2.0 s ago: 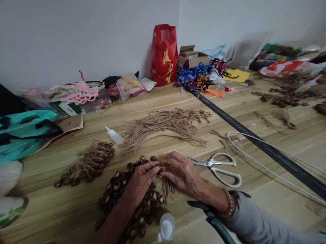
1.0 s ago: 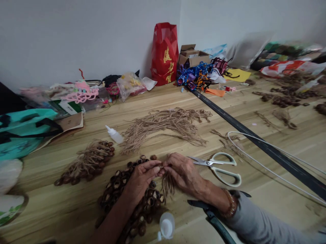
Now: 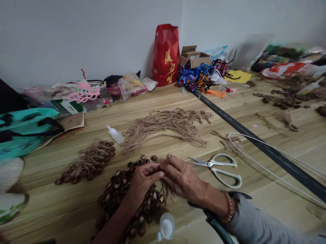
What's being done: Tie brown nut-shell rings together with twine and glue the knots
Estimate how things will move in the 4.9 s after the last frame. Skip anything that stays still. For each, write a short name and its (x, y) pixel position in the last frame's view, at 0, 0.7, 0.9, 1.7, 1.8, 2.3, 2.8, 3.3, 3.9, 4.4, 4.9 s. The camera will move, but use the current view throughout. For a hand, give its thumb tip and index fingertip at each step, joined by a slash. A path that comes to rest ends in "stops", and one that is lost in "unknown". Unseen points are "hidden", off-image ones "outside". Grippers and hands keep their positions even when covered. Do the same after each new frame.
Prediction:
left hand: (165, 174)/(165, 168) (165, 172)/(167, 170) (165, 172)/(168, 171) (165, 171)/(169, 171) (166, 172)/(167, 168) (160, 168)/(161, 164) (159, 171)/(161, 166) (160, 171)/(161, 172) (160, 172)/(160, 173) (160, 173)/(162, 175) (161, 174)/(162, 176)
right hand: (163, 177)/(158, 171) (165, 173)/(159, 167) (165, 173)/(160, 168) (164, 174)/(160, 172) (163, 174)/(160, 171) (173, 164)/(169, 162) (176, 164)/(180, 175) (172, 168)/(172, 171) (170, 171)/(176, 180) (169, 173)/(175, 180) (174, 169)/(168, 169)

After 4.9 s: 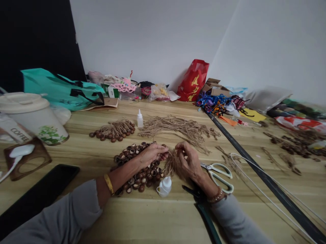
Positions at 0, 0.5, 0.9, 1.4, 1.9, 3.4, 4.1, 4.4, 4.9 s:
translucent glue bottle with yellow-green label: (165, 186) (165, 186) (165, 186) (185, 150) (190, 144) stops
right hand: (180, 151)/(176, 150) (172, 160)/(170, 168) (171, 195)/(160, 178) (190, 149)/(178, 148) (191, 143)/(190, 141) (183, 146)/(183, 145) stops

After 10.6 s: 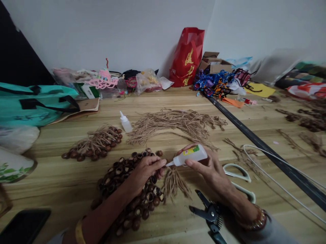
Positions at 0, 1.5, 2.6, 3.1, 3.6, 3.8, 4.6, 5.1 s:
translucent glue bottle with yellow-green label: (190, 157) (191, 159) (191, 158) (191, 157) (190, 155) (192, 153) (192, 155) (197, 151)
right hand: (185, 160)/(184, 154) (185, 163)/(183, 156) (183, 161)/(184, 158) (185, 160)/(185, 155) (186, 159)/(185, 153) (187, 157)/(187, 153) (186, 160)/(186, 153) (191, 154)/(190, 148)

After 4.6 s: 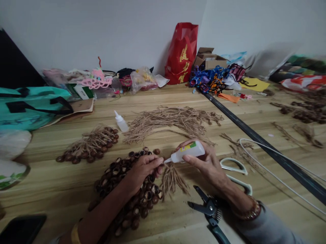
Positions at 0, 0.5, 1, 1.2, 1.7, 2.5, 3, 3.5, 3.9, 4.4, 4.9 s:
translucent glue bottle with yellow-green label: (188, 152) (193, 148) (192, 149) (188, 151) (190, 149) (187, 151) (188, 149) (187, 154) (187, 155) (202, 142) (204, 142)
right hand: (183, 157)/(182, 150) (188, 151)/(186, 144) (185, 153)/(182, 149) (183, 155)/(181, 151) (184, 154)/(183, 149) (182, 156)/(181, 153) (184, 152)/(183, 151) (180, 162)/(179, 153) (181, 161)/(180, 154) (197, 144)/(195, 139) (202, 139)/(197, 142)

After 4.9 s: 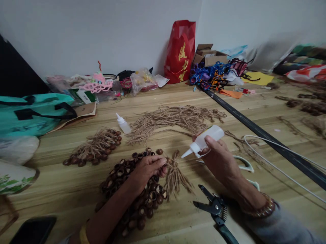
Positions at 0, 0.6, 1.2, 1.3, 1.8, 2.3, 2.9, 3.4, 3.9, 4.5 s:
translucent glue bottle with yellow-green label: (207, 140) (192, 152) (191, 155) (190, 157) (186, 164) stops
right hand: (204, 137)/(199, 140) (187, 158)/(185, 149) (184, 163)/(184, 152) (183, 165)/(183, 155) (178, 172)/(177, 160) (177, 170)/(176, 162) (177, 167)/(177, 160) stops

